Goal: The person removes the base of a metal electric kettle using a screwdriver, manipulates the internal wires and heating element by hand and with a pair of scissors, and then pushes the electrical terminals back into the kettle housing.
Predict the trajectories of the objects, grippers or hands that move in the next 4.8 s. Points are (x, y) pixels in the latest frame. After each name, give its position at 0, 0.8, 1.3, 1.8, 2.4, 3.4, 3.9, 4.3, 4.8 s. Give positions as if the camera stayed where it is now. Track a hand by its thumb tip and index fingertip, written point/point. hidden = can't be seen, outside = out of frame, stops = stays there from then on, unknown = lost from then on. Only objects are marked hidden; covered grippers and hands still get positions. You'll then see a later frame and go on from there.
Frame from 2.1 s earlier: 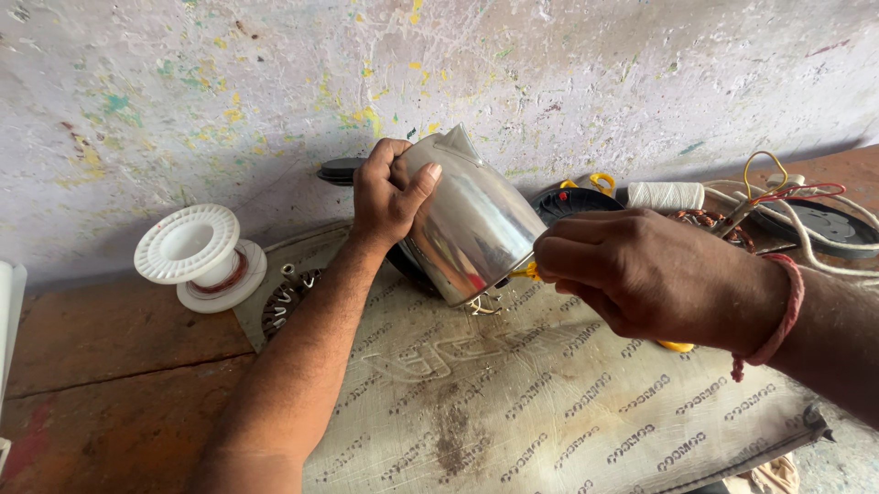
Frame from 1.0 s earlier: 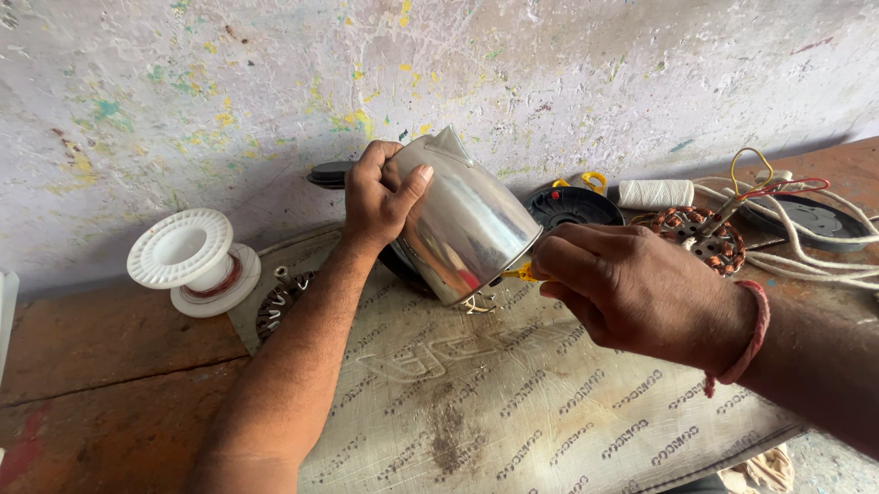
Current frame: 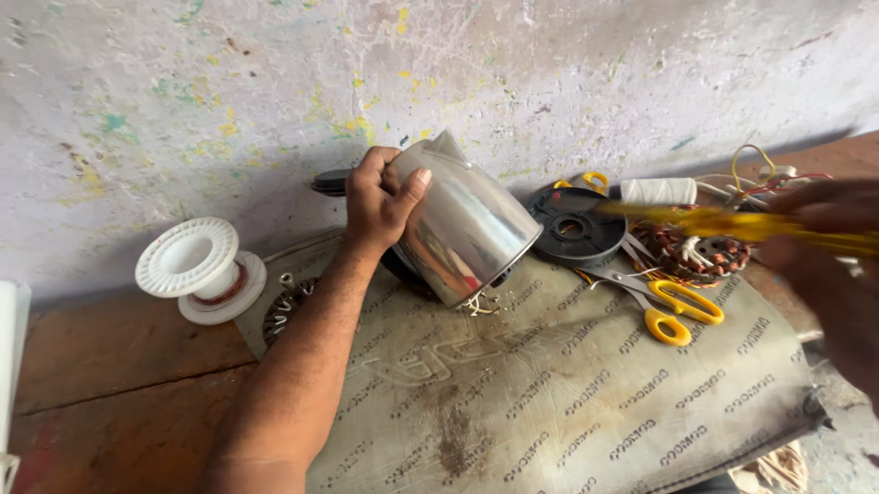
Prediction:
yellow-handled screwdriver: (728, 224) (595, 284) stops
right hand: (750, 245)/(767, 222) (514, 314)/(532, 280) (487, 290)/(512, 272) (489, 291)/(511, 275) (490, 292)/(512, 276) (491, 308)/(494, 301) (486, 321)/(487, 291) (481, 326)/(485, 291) (481, 333)/(483, 292)

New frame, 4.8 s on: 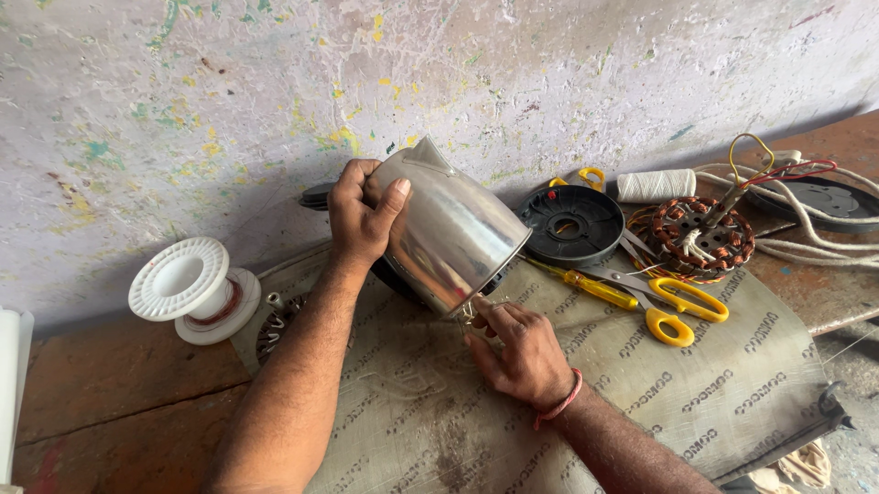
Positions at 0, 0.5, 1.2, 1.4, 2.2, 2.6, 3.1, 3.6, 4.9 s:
stainless steel electric kettle: (448, 231) (448, 231) (438, 208) (443, 212) (438, 202) stops
left hand: (403, 184)/(390, 175) (403, 184)/(389, 175) (361, 165)/(360, 171) (361, 173)/(367, 180) (451, 201)/(430, 145) (451, 204)/(431, 148) (449, 203)/(429, 148) (450, 207)/(431, 149) (456, 210)/(435, 151)
right hand: (473, 340)/(474, 298) (474, 338)/(473, 298) (494, 292)/(523, 234) (497, 275)/(523, 219) (473, 267)/(488, 253) (470, 255)/(473, 247) (491, 246)/(489, 238) (471, 243)/(477, 242) (475, 244)/(481, 248)

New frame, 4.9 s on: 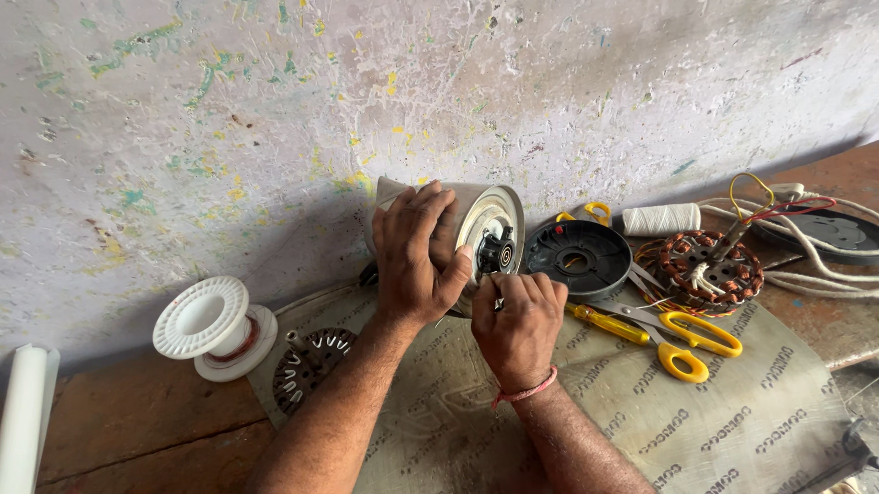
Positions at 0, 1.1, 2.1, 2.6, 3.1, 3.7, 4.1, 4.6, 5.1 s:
stainless steel electric kettle: (453, 242) (447, 243) (439, 241) (437, 238) (438, 239) (433, 243) stops
right hand: (487, 282)/(493, 285) (486, 282)/(491, 287) (494, 295)/(499, 299) (483, 281)/(492, 277) (484, 275)/(488, 277) (509, 283)/(506, 287) (502, 293)/(488, 274) (498, 292)/(486, 269) (491, 284)/(487, 278)

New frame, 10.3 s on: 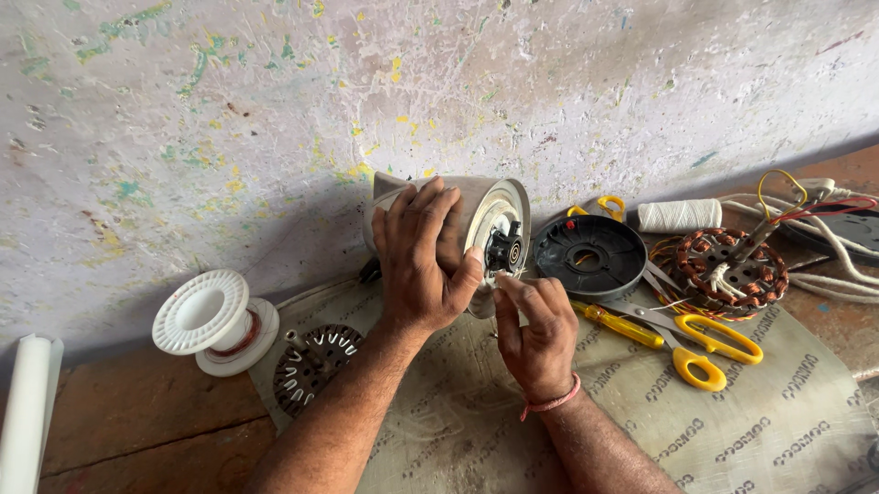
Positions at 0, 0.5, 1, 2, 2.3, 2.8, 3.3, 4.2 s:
stainless steel electric kettle: (453, 239) (454, 238) (454, 239) (457, 243) (457, 243) (451, 237) (452, 241) (476, 274)
left hand: (476, 253)/(449, 193) (474, 253)/(448, 195) (475, 254)/(451, 195) (482, 260)/(462, 198) (485, 258)/(464, 198) (462, 246)/(438, 186) (487, 248)/(470, 209) (534, 352)/(528, 324)
right hand: (499, 292)/(499, 276) (496, 299)/(494, 287) (508, 298)/(498, 283) (508, 294)/(516, 300) (503, 286)/(512, 295) (523, 299)/(528, 314) (509, 315)/(517, 317) (551, 314)/(549, 315)

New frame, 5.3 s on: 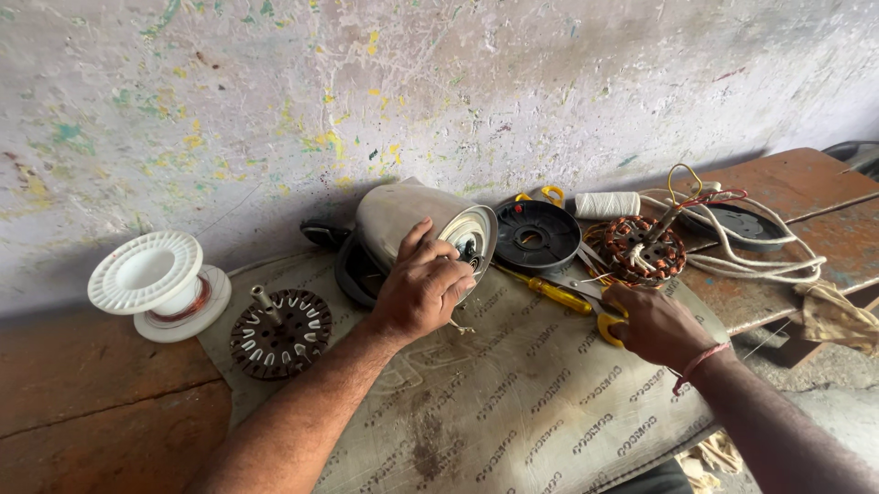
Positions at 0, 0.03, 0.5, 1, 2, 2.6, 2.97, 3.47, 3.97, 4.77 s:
yellow-handled scissors: (540, 198) (540, 198) (540, 198) (524, 200) (796, 320) hidden hidden hidden hidden (518, 340)
right hand: (615, 327)/(603, 302) (611, 325)/(602, 306) (554, 204)/(557, 200) (536, 195)/(549, 187) (833, 321)/(832, 321) (699, 430)/(700, 414) (686, 439)/(687, 414) (673, 453)/(674, 415) unknown

